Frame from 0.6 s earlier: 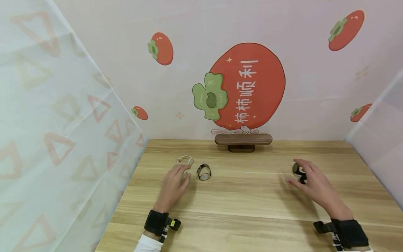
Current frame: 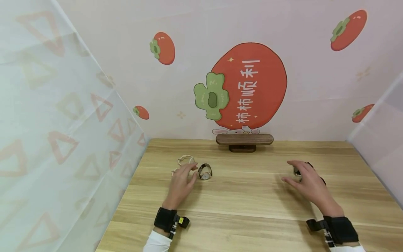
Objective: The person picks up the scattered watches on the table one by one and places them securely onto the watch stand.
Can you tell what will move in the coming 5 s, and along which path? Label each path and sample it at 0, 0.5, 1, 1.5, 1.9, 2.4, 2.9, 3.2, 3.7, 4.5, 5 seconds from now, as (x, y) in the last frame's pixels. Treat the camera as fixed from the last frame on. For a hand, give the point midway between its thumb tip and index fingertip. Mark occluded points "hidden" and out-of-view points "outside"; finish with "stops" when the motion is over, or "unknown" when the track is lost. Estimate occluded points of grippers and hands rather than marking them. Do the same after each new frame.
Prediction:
left hand: (194, 169) (198, 168) (201, 166) (203, 163) (204, 161) (207, 158) (209, 155) (211, 153) (211, 151) (213, 146) (213, 143)
right hand: (283, 172) (280, 170) (277, 167) (276, 162) (275, 159) (273, 156) (272, 155) (271, 154) (270, 153) (269, 149) (268, 146)

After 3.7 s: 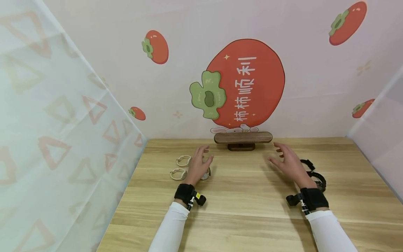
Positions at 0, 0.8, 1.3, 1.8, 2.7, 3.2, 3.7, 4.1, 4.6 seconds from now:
wooden watch stand: (243, 139) (243, 139) (243, 139) (243, 139) (243, 139) (243, 141) (243, 143) (242, 145) (242, 148)
left hand: (209, 151) (211, 146) (211, 143) (213, 140) (214, 138) (215, 140) (215, 142) (215, 143) (215, 147)
right hand: (270, 151) (268, 148) (267, 145) (266, 142) (268, 139) (267, 139) (267, 141) (267, 144) (267, 147)

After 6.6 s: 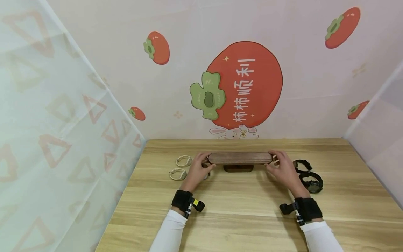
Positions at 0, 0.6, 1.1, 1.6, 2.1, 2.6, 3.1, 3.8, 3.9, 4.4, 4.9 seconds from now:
white-faced watch with brown strap: (206, 176) (206, 176) (206, 176) (206, 176) (203, 172) (205, 173) (207, 175) (213, 176) (215, 176) (223, 177) (228, 178)
left hand: (211, 159) (210, 161) (210, 162) (206, 167) (203, 176) (203, 177) (205, 179) (211, 177) (213, 177) (220, 177) (224, 177)

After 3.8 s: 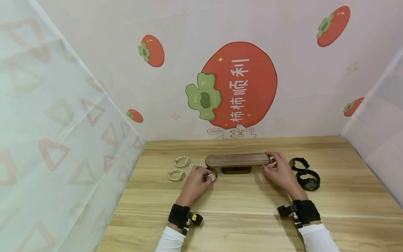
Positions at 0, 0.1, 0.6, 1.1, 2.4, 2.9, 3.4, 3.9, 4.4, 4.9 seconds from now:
white-faced watch with brown strap: (211, 176) (212, 176) (220, 176) (225, 178) (231, 176) (232, 175) (232, 175) stops
left hand: (209, 177) (210, 177) (218, 177) (222, 177) (228, 174) (228, 176) (227, 175) (227, 173) stops
right hand: (263, 160) (263, 160) (263, 160) (263, 160) (230, 177) (231, 177) (234, 175) stops

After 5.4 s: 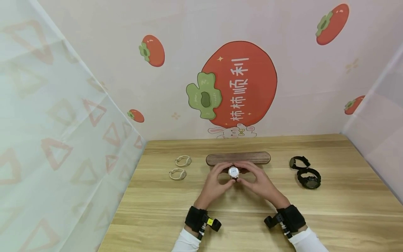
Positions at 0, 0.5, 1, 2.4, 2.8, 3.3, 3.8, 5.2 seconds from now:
white-faced watch with brown strap: (234, 172) (233, 172) (233, 173) (220, 170) (215, 169) (210, 169) (206, 166) (206, 160)
left hand: (231, 173) (232, 174) (231, 174) (218, 171) (214, 170) (208, 170) (204, 166) (204, 160)
right hand: (233, 173) (233, 175) (233, 174) (262, 159) stops

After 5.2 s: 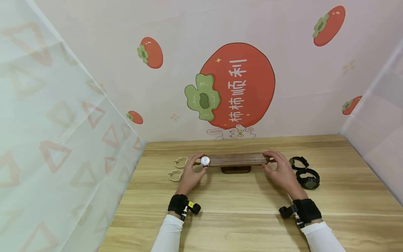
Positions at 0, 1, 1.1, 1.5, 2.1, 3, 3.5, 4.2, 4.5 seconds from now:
white-faced watch with brown strap: (205, 161) (208, 160) (209, 160) (209, 160) (210, 160) (213, 160) stops
left hand: (203, 161) (206, 161) (206, 161) (206, 161) (208, 160) stops

